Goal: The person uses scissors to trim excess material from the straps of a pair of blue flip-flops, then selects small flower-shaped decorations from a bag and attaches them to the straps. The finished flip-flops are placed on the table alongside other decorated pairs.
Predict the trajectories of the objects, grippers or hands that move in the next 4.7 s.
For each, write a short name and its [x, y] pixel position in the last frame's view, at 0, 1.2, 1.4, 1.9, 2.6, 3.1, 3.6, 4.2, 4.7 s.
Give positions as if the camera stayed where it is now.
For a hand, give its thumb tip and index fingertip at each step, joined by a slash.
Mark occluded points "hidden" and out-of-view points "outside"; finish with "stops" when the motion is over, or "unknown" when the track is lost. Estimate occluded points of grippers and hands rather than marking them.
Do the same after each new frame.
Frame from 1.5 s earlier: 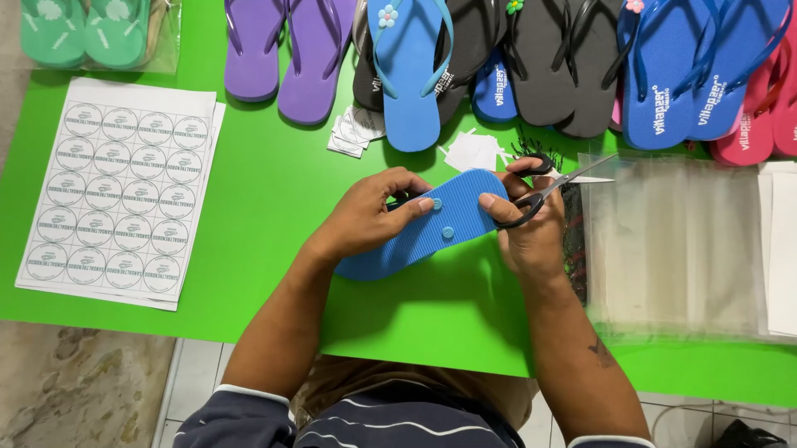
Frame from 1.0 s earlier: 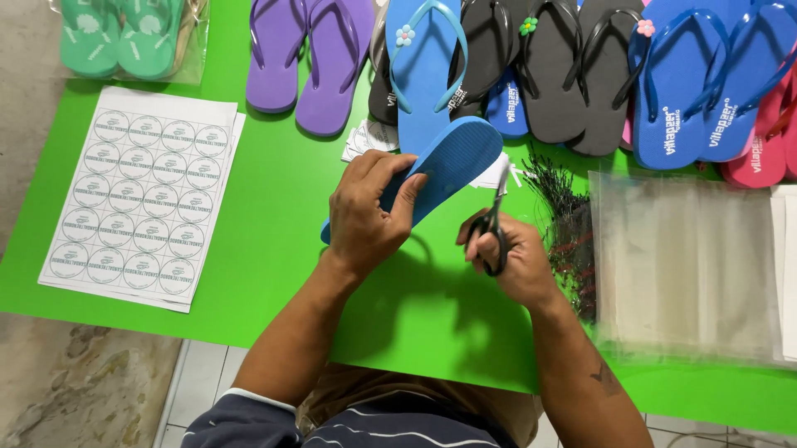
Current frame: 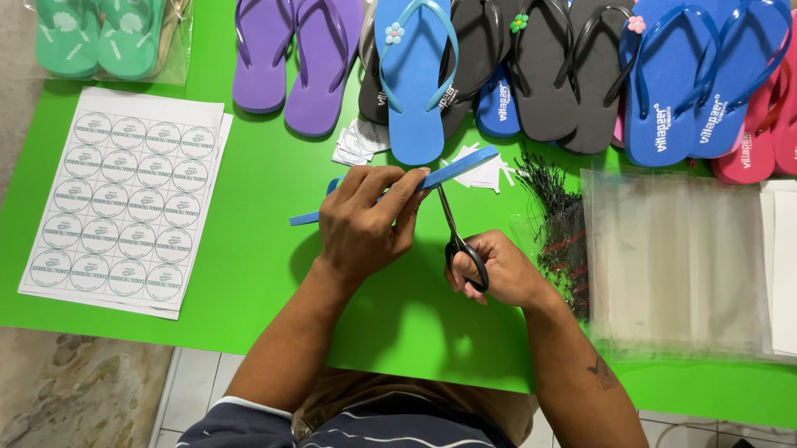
light blue flip-flop with yellow flower: [398, 189] [424, 208] [421, 208] [448, 236] [452, 228] [444, 230] [418, 205] [395, 156] [414, 163]
black-handled scissors: [456, 239] [466, 234] [492, 216] [541, 199] [544, 200] [541, 203] [474, 228] [539, 200] [556, 196]
left hand: [418, 186]/[422, 172] [414, 176]/[417, 159] [410, 173]/[414, 159] [430, 184]/[429, 174] [442, 198]/[441, 170] [463, 229]/[452, 204] [430, 195]/[416, 189] [350, 141]/[372, 160] [383, 157]/[390, 175]
right hand: [449, 255]/[460, 287] [469, 250]/[458, 285] [477, 229]/[467, 254] [477, 199]/[484, 186] [486, 206]/[487, 192] [480, 206]/[482, 201] [496, 244]/[463, 280] [474, 211]/[508, 191] [495, 198]/[519, 188]

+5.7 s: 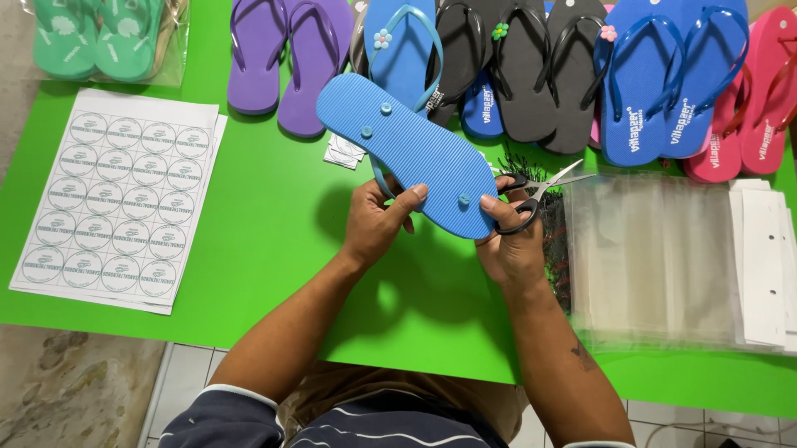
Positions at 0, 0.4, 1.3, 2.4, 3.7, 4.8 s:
light blue flip-flop with yellow flower: [411, 153] [414, 152] [463, 140] [460, 156] [467, 177] [448, 214]
light blue flip-flop with pale blue flower: [400, 68] [400, 68] [400, 68] [400, 68] [400, 68] [378, 179]
black-handled scissors: [536, 193] [543, 194] [620, 190] [516, 188] [525, 193] [545, 209]
left hand: [425, 190]/[423, 195] [371, 171]/[405, 177] [417, 173]/[405, 160] [433, 178]/[424, 172] [396, 167]/[393, 166] [340, 150]/[338, 146]
right hand: [488, 195]/[500, 185] [494, 197]/[507, 186] [607, 173]/[599, 174] [477, 184]/[510, 183] [495, 189]/[524, 188] [508, 200]/[528, 188]

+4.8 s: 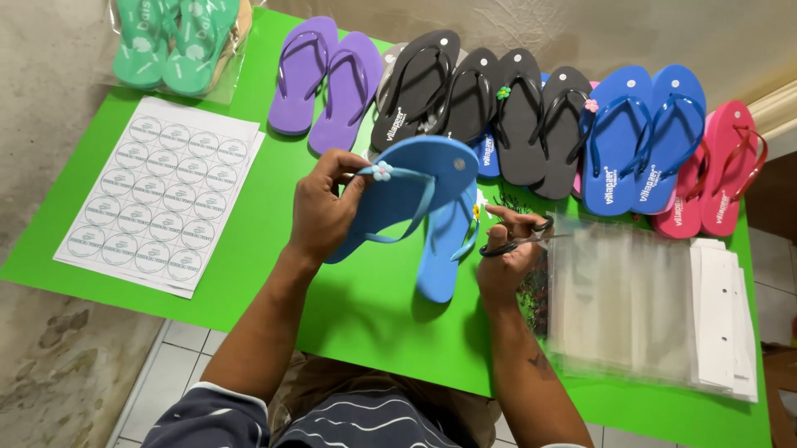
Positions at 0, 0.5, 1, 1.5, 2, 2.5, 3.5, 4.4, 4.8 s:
light blue flip-flop with pale blue flower: [398, 197] [424, 199] [418, 205] [386, 182] [426, 195] [439, 219] [415, 202] [422, 206] [421, 207]
black-handled scissors: [529, 238] [528, 231] [522, 234] [484, 231] [539, 231] [540, 229] [464, 239] [455, 240] [455, 240]
left hand: [370, 171]/[369, 167] [366, 221]/[349, 220] [440, 213]/[445, 220] [407, 191]/[409, 196] [451, 202]/[452, 252] [476, 238]/[470, 232] [421, 196]/[419, 192] [426, 203]/[421, 200] [425, 202]/[419, 201]
right hand: [500, 226]/[517, 220] [494, 214]/[516, 225] [488, 220]/[512, 229] [450, 233]/[468, 240] [499, 218]/[497, 231] [503, 215]/[505, 235] [439, 247]/[456, 254] [434, 252]/[464, 262] [436, 253]/[467, 267]

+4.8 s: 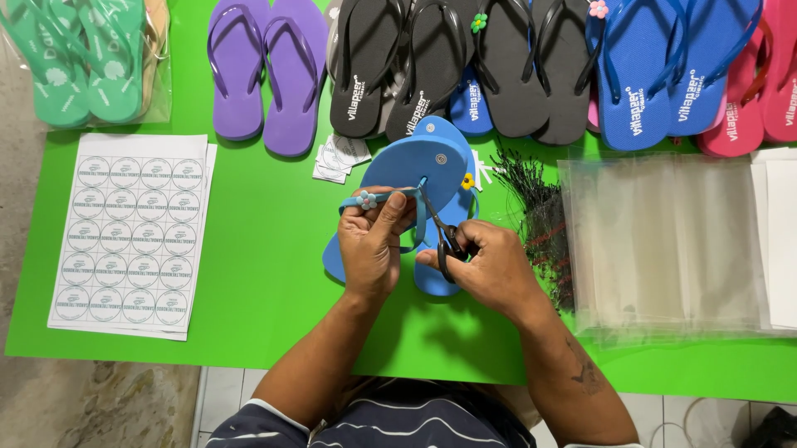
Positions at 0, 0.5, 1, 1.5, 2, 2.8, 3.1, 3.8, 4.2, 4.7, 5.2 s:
light blue flip-flop with pale blue flower: [396, 199] [388, 201] [385, 201] [385, 202] [384, 202] [384, 202] [382, 201] [385, 200] [390, 202] [396, 203] [438, 199]
black-handled scissors: [442, 231] [458, 221] [457, 226] [453, 228] [451, 228] [452, 229] [448, 229] [469, 220] [516, 185] [520, 191] [571, 189]
left hand: [397, 195]/[391, 194] [411, 200]/[404, 193] [408, 201]/[396, 184] [406, 201]/[393, 185] [405, 200]/[392, 184] [404, 200]/[391, 184] [409, 202]/[395, 185] [406, 200]/[390, 186] [433, 214]/[420, 205] [440, 223]/[431, 221] [422, 234]/[414, 250]
right hand: [422, 253]/[462, 259] [445, 246]/[482, 240] [463, 249]/[489, 238] [446, 253]/[485, 245] [456, 253]/[484, 246] [443, 257]/[484, 248] [440, 259]/[479, 250] [444, 239]/[481, 244] [472, 192]/[488, 175] [473, 196]/[488, 189] [521, 173]/[522, 181]

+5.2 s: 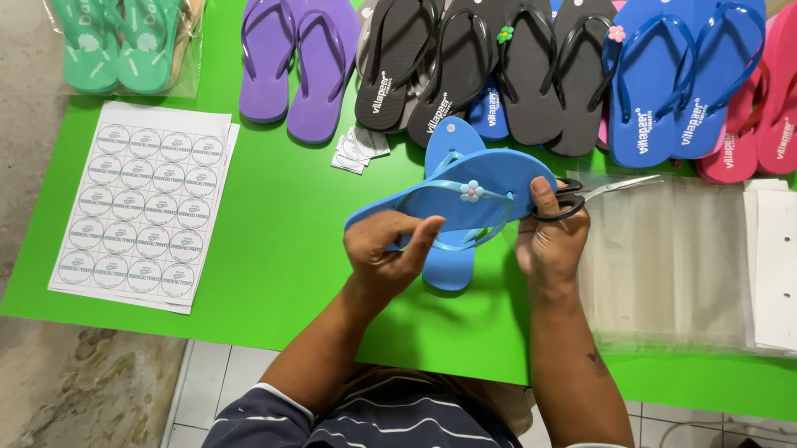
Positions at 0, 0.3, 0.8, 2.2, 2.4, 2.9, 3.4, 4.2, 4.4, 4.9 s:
light blue flip-flop with pale blue flower: [455, 195] [473, 204] [461, 155] [474, 149] [473, 157] [467, 184] [475, 208] [448, 242] [455, 252] [480, 215]
black-handled scissors: [583, 194] [594, 200] [549, 203] [562, 206] [564, 206] [560, 202] [571, 207] [537, 210] [534, 208] [572, 208]
left hand: [445, 220]/[436, 235] [441, 222]/[432, 214] [450, 197]/[450, 178] [457, 218]/[451, 166] [461, 222]/[457, 173] [437, 227]/[479, 217] [441, 200]/[456, 200] [436, 182]/[435, 179] [436, 183]/[433, 182] [443, 186]/[444, 184]
right hand: [536, 176]/[536, 184] [558, 174]/[555, 183] [498, 191]/[496, 183] [500, 197]/[506, 190] [504, 194]/[506, 187] [516, 184]/[507, 165] [518, 189]/[524, 169] [478, 200]/[483, 182] [486, 195]/[482, 182] [525, 184]/[531, 165]

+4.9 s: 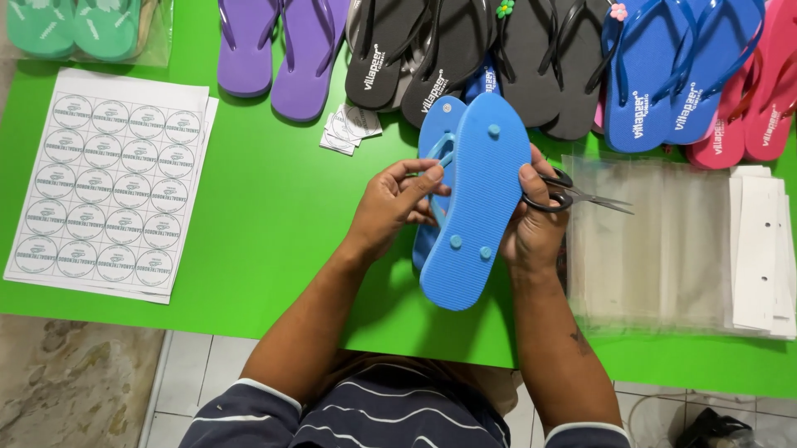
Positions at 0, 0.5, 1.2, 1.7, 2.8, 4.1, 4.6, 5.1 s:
light blue flip-flop with pale blue flower: [477, 199] [440, 138] [437, 133] [437, 129] [463, 157] [468, 193] [447, 201] [419, 184]
black-handled scissors: [569, 193] [553, 197] [543, 201] [544, 199] [562, 202] [555, 196] [536, 200] [535, 197]
left hand: [441, 169]/[439, 166] [421, 164]/[417, 155] [418, 161]/[413, 152] [423, 162]/[415, 145] [435, 179]/[446, 155] [450, 177]/[457, 199] [443, 177]/[431, 141] [394, 146]/[385, 126]
right hand: [524, 167]/[528, 148] [500, 173]/[507, 145] [471, 190]/[488, 153] [470, 190]/[488, 151] [496, 187]/[515, 163] [492, 174]/[520, 168] [475, 180]/[505, 169] [540, 186]/[498, 166]

